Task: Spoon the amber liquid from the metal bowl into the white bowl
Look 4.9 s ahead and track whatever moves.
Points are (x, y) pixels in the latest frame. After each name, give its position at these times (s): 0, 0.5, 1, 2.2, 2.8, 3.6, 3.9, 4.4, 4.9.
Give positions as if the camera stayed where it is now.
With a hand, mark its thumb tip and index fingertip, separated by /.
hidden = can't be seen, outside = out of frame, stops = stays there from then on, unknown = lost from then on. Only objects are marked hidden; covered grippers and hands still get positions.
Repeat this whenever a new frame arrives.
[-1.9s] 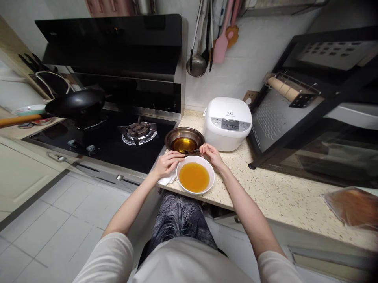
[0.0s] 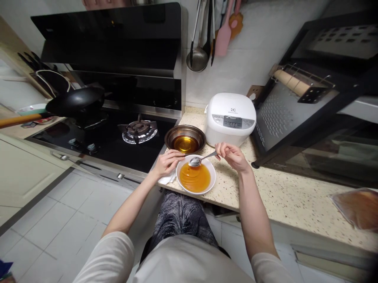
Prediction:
metal spoon: (204, 157) (204, 144) (199, 144) (196, 144) (201, 143) (205, 156) (206, 157) (204, 146) (199, 144)
right hand: (227, 149)/(224, 158) (227, 138)/(224, 146) (211, 142)/(208, 149) (212, 141)/(211, 148) (223, 139)/(223, 147) (229, 143)/(227, 153) (229, 146)/(227, 156) (229, 138)/(225, 147) (213, 141)/(210, 148)

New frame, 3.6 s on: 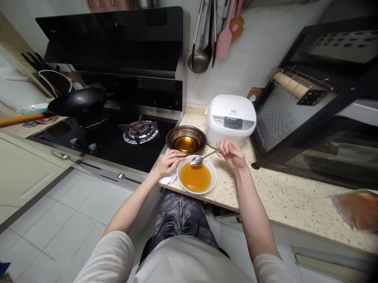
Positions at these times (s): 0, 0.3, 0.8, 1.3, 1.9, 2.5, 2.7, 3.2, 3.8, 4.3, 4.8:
metal spoon: (206, 156) (206, 157) (205, 147) (200, 144) (199, 147) (197, 145) (198, 144) (203, 144) (205, 155) (206, 156) (207, 144)
right hand: (230, 143)/(228, 154) (230, 146)/(228, 156) (229, 139)/(226, 147) (214, 141)/(211, 148) (209, 144)/(207, 150) (211, 143)/(212, 150) (213, 143)/(214, 149) (225, 140)/(226, 147) (229, 143)/(228, 152) (229, 145)/(225, 153) (231, 137)/(227, 145)

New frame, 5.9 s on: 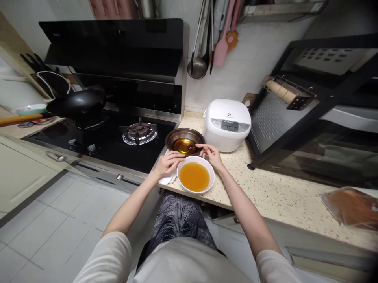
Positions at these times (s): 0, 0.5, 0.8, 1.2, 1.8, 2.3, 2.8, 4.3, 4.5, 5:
metal spoon: (196, 147) (197, 148) (198, 149) (197, 149) (197, 149) (196, 149) (196, 146) (205, 159) (206, 159) (204, 145)
right hand: (204, 146)/(198, 147) (207, 145)/(203, 150) (207, 144)/(204, 150) (205, 144)/(204, 150) (203, 145)/(202, 148) (205, 146)/(203, 150) (208, 145)/(205, 150) (226, 148)/(225, 156) (226, 149)/(224, 156) (225, 140)/(223, 148)

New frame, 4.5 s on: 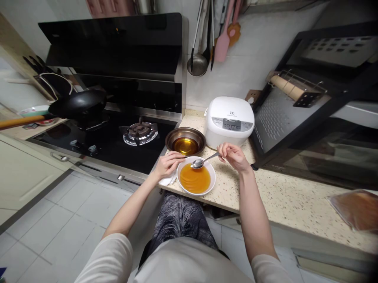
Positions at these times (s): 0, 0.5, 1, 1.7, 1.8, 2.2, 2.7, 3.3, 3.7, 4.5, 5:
metal spoon: (206, 160) (205, 145) (200, 147) (195, 151) (195, 151) (195, 149) (202, 147) (204, 155) (204, 152) (197, 148) (194, 151)
right hand: (227, 149)/(226, 157) (226, 140)/(225, 148) (209, 145)/(209, 152) (206, 148)/(208, 155) (207, 147)/(208, 155) (211, 146)/(212, 154) (225, 142)/(225, 151) (229, 148)/(229, 158) (231, 144)/(230, 154) (207, 146)/(206, 153) (205, 147)/(206, 155)

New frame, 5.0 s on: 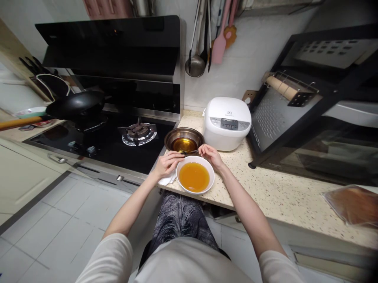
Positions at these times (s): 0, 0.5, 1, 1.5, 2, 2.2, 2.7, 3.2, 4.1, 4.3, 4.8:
metal spoon: (193, 151) (194, 147) (200, 147) (202, 154) (203, 157) (204, 154) (200, 142) (198, 147) (195, 146) (197, 145) (201, 148)
right hand: (204, 147)/(205, 154) (210, 144)/(210, 151) (224, 141)/(224, 150) (226, 144)/(226, 154) (226, 149)/(227, 158) (228, 143)/(229, 153) (215, 141)/(215, 149) (207, 145)/(207, 152) (213, 142)/(213, 151) (217, 141)/(218, 149) (225, 142)/(226, 150)

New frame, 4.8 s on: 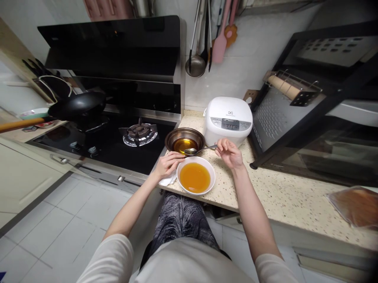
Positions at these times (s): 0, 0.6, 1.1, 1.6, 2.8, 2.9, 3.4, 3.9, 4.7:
metal spoon: (201, 149) (203, 156) (204, 157) (203, 143) (196, 147) (195, 147) (196, 148) (195, 148) (204, 144)
right hand: (226, 142)/(227, 151) (229, 146)/(230, 157) (228, 146)/(229, 156) (220, 140)/(221, 148) (203, 147)/(200, 148) (203, 147)/(199, 148) (205, 146)/(203, 152) (208, 145)/(206, 154) (227, 139)/(226, 149)

